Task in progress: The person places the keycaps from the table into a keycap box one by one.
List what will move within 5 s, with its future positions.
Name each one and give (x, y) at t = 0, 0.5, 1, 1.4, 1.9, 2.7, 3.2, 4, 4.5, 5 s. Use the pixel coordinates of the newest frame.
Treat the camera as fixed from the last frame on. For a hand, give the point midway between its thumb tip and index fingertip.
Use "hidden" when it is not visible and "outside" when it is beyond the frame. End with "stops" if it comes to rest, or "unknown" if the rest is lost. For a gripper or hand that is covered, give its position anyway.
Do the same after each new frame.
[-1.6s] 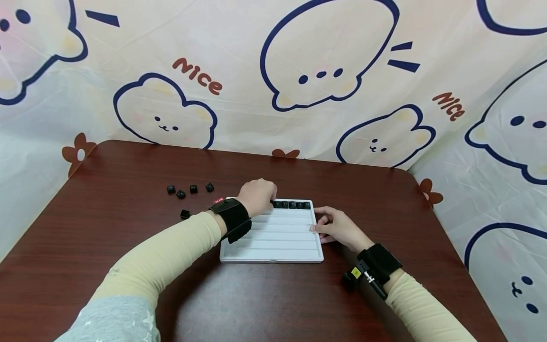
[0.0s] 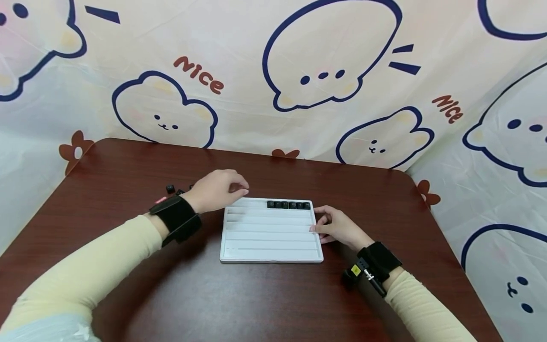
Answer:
black keycap: (184, 213) (184, 213) (185, 212) (185, 213) (191, 205) (205, 199) (215, 195) (240, 191) (251, 192) (259, 197)
left hand: (256, 191) (213, 197) (200, 215) (198, 215) (201, 207) (217, 201) (229, 197) (252, 192) (264, 194) (271, 200)

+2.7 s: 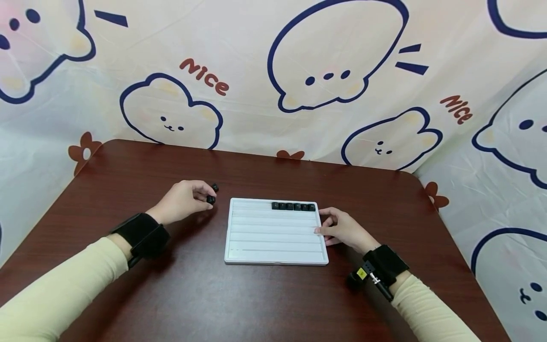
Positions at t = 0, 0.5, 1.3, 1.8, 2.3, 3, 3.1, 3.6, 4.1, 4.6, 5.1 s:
black keycap: (210, 199) (219, 195) (244, 192) (256, 193) (264, 198) (268, 203) stops
left hand: (221, 202) (234, 198) (257, 193) (269, 195) (275, 202) (279, 208) stops

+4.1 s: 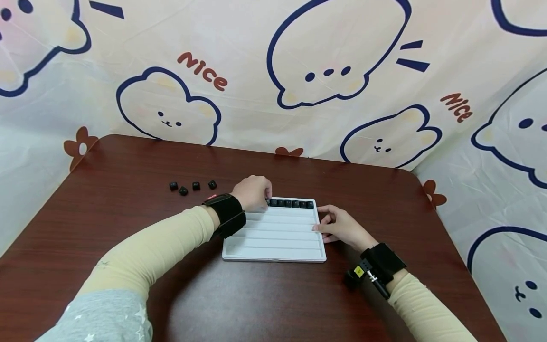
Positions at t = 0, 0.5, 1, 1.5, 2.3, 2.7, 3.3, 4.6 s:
left hand: (276, 205) (277, 204) (277, 204) (275, 201) (240, 212) (238, 214) stops

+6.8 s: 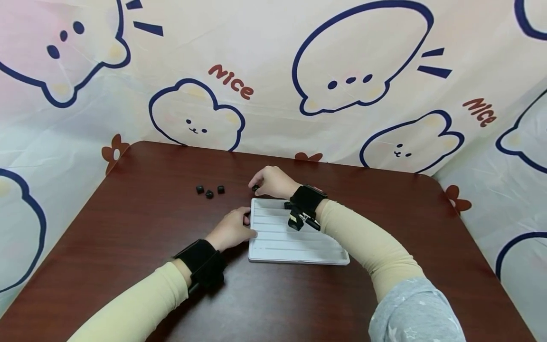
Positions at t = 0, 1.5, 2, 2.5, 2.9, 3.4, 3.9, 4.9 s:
black keycap: (256, 188) (277, 200) (277, 199) (279, 201) stops
right hand: (262, 191) (284, 203) (283, 202) (285, 204) (287, 206) stops

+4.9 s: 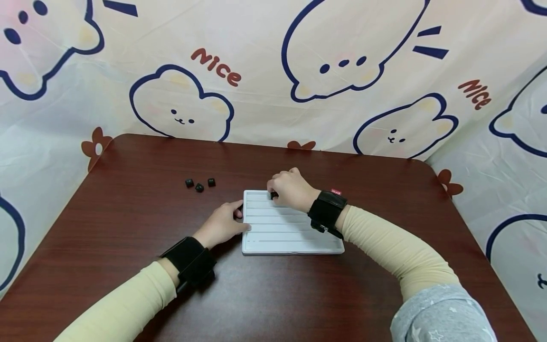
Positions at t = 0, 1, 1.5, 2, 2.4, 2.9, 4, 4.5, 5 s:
right hand: (283, 197) (282, 198) (282, 197) (284, 190) (283, 196) (283, 195) (229, 180) (217, 180) (219, 182)

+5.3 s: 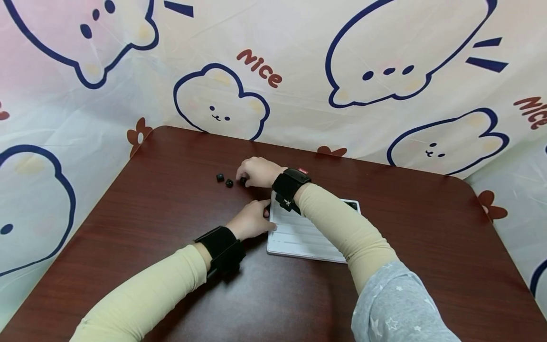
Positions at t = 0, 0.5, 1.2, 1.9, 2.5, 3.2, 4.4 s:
black keycap: (242, 181) (244, 181) (252, 181) (270, 185) (285, 188) (295, 193) (296, 198)
right hand: (251, 183) (252, 184) (259, 185) (277, 189) (293, 192) (302, 197) (303, 202)

